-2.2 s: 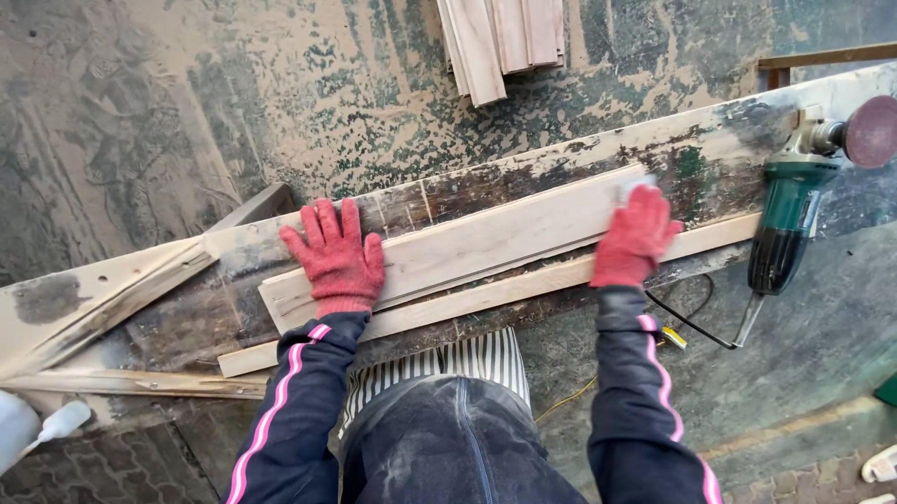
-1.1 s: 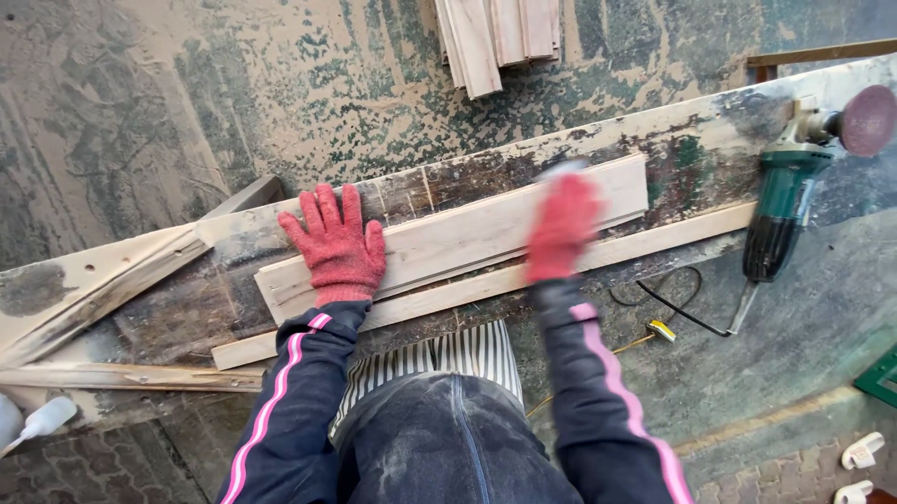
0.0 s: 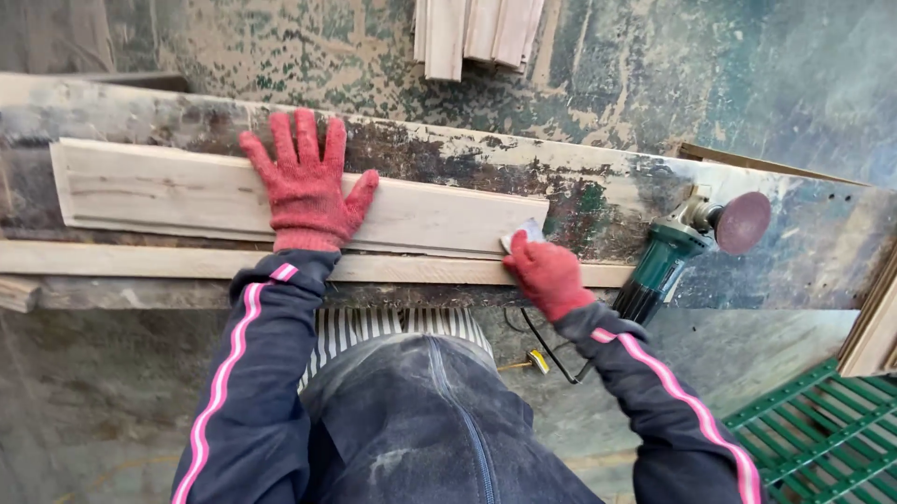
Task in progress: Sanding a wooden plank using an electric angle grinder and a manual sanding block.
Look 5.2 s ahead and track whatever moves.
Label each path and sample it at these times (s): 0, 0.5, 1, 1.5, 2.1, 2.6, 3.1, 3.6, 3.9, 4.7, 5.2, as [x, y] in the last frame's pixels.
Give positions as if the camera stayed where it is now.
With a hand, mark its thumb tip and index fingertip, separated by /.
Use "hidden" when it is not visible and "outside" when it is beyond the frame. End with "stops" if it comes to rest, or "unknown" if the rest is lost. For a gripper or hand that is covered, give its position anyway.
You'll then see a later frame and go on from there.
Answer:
small grey-white sanding block: [523, 237] [476, 239] [515, 239] [503, 237] [491, 231] [514, 238] [466, 235] [588, 217] [419, 220] [525, 223] [518, 239]
wide pale grooved wooden plank: [301, 204] [299, 203] [300, 193] [288, 187] [293, 193] [293, 189] [297, 192] [308, 199] [316, 206] [312, 203] [322, 207]
left hand: [375, 175]/[336, 120] [377, 178]/[338, 117] [378, 169]/[339, 107] [368, 164]/[329, 101] [371, 164]/[331, 104] [373, 165]/[335, 111] [374, 165]/[338, 109] [382, 167]/[340, 114] [383, 169]/[341, 116] [387, 171]/[345, 118] [394, 173]/[353, 122]
right hand: [504, 257]/[512, 232] [474, 257]/[474, 233] [500, 249]/[508, 262] [487, 251]/[492, 229] [481, 245]/[481, 225] [489, 255]/[502, 231] [453, 252]/[466, 226] [568, 239]/[581, 223] [406, 262]/[417, 216] [523, 205]/[552, 183] [508, 203]/[534, 192]

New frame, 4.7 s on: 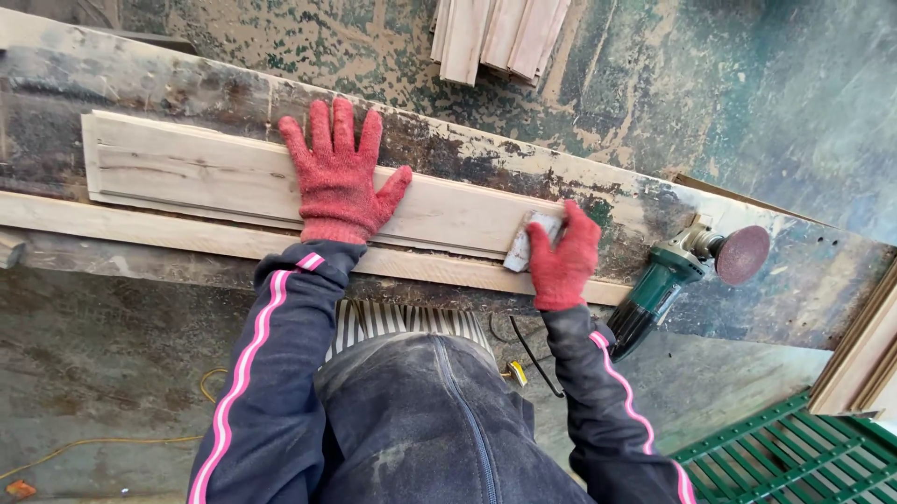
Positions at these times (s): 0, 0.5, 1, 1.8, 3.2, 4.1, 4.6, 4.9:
small grey-white sanding block: [533, 241] [524, 256] [504, 258] [531, 267] [505, 250] [538, 251] [520, 244] [416, 242]
wide pale grooved wooden plank: [328, 193] [338, 199] [338, 192] [347, 185] [339, 197] stops
left hand: [409, 172]/[374, 113] [414, 175]/[381, 118] [418, 174]/[385, 118] [424, 170]/[392, 114] [417, 173]/[385, 119] stops
right hand: [533, 223]/[563, 206] [519, 220]/[545, 212] [507, 207]/[530, 232] [532, 213]/[550, 237] [513, 187]/[526, 213] [546, 188]/[558, 213] [524, 181]/[538, 205] [427, 180]/[446, 199]

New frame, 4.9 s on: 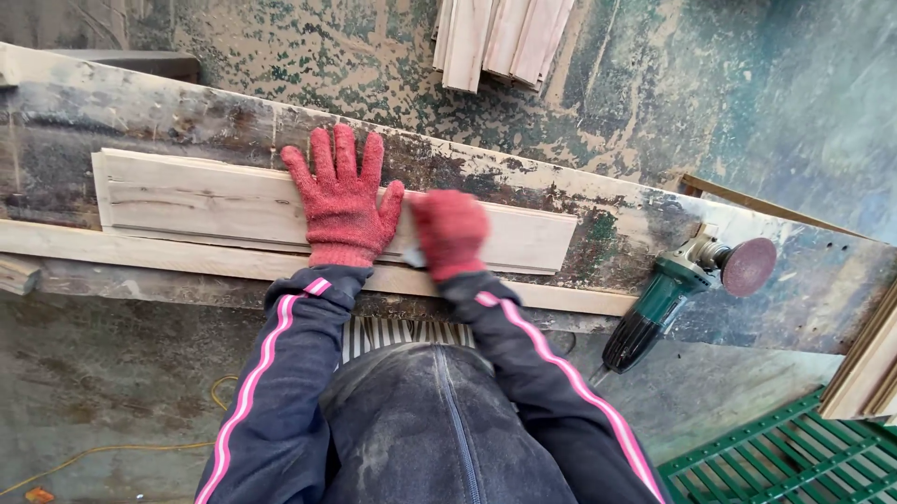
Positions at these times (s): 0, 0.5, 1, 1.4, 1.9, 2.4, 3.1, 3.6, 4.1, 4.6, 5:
small grey-white sanding block: [415, 256] [457, 239] [496, 257] [522, 270] [508, 270] [479, 262] [529, 247] [537, 249] [538, 269] [467, 258] [479, 255]
left hand: [398, 184]/[375, 138] [393, 184]/[378, 140] [393, 182]/[376, 137] [395, 179]/[382, 135] [389, 181]/[375, 135] [393, 183]/[380, 138] [389, 185]/[366, 137] [294, 203]/[272, 138] [285, 215]/[278, 150] [290, 209]/[276, 146] [287, 205]/[274, 144]
right hand: [424, 194]/[443, 212] [471, 168]/[488, 185] [493, 196]/[538, 158] [518, 218]/[555, 172] [502, 215]/[544, 176] [482, 201]/[518, 166] [560, 226]/[572, 211] [494, 259]/[522, 241] [495, 262]/[528, 254] [449, 249]/[455, 248] [446, 258]/[467, 252]

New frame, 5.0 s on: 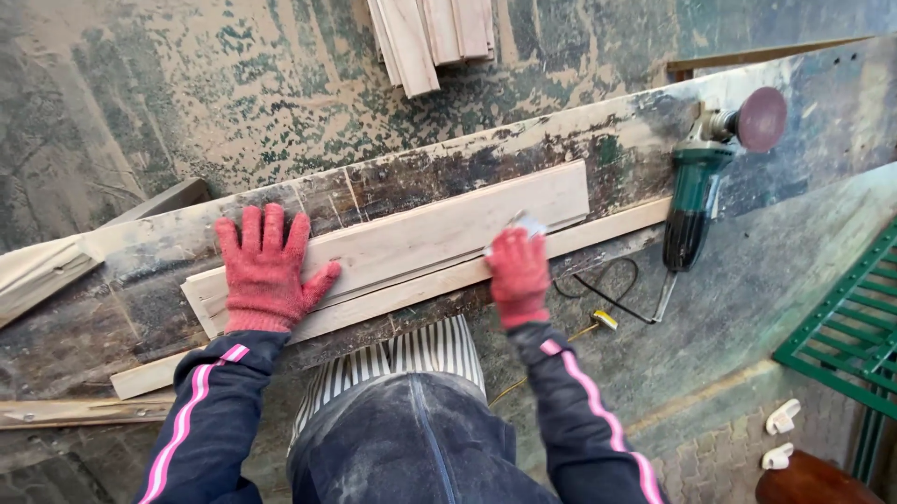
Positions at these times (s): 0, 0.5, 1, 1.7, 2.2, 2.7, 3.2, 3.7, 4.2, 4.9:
small grey-white sanding block: [521, 230] [583, 214] [537, 223] [548, 217] [563, 213] [577, 199] [572, 208] [555, 221] [580, 194] [554, 225]
wide pale grooved wooden plank: [388, 245] [383, 250] [380, 251] [385, 254] [384, 248] [390, 251] [393, 254] [393, 248] [393, 245] [401, 261]
right hand: [493, 247]/[509, 232] [542, 222]/[558, 213] [509, 239]/[520, 220] [517, 229]/[525, 222] [526, 228]/[535, 217] [547, 215]/[557, 203] [565, 215]/[597, 190] [541, 221]/[556, 208] [539, 214]/[551, 198] [516, 234]/[525, 222]

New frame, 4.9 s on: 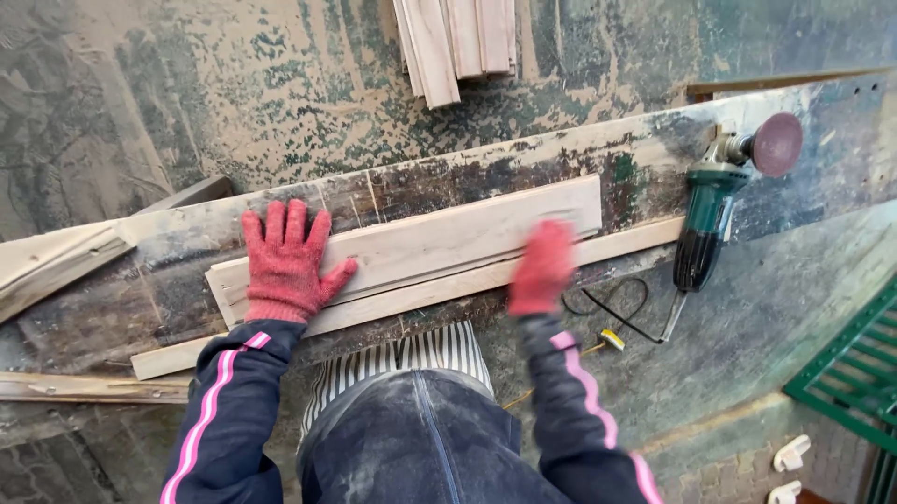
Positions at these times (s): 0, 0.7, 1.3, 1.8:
small grey-white sanding block: [561, 221] [389, 234] [490, 193] [580, 212]
left hand: [353, 259]/[323, 215] [344, 253]/[321, 211] [354, 248]/[300, 212] [365, 261]/[292, 208]
right hand: [522, 229]/[531, 217] [385, 273]/[383, 249] [470, 234]/[469, 212] [549, 234]/[550, 227]

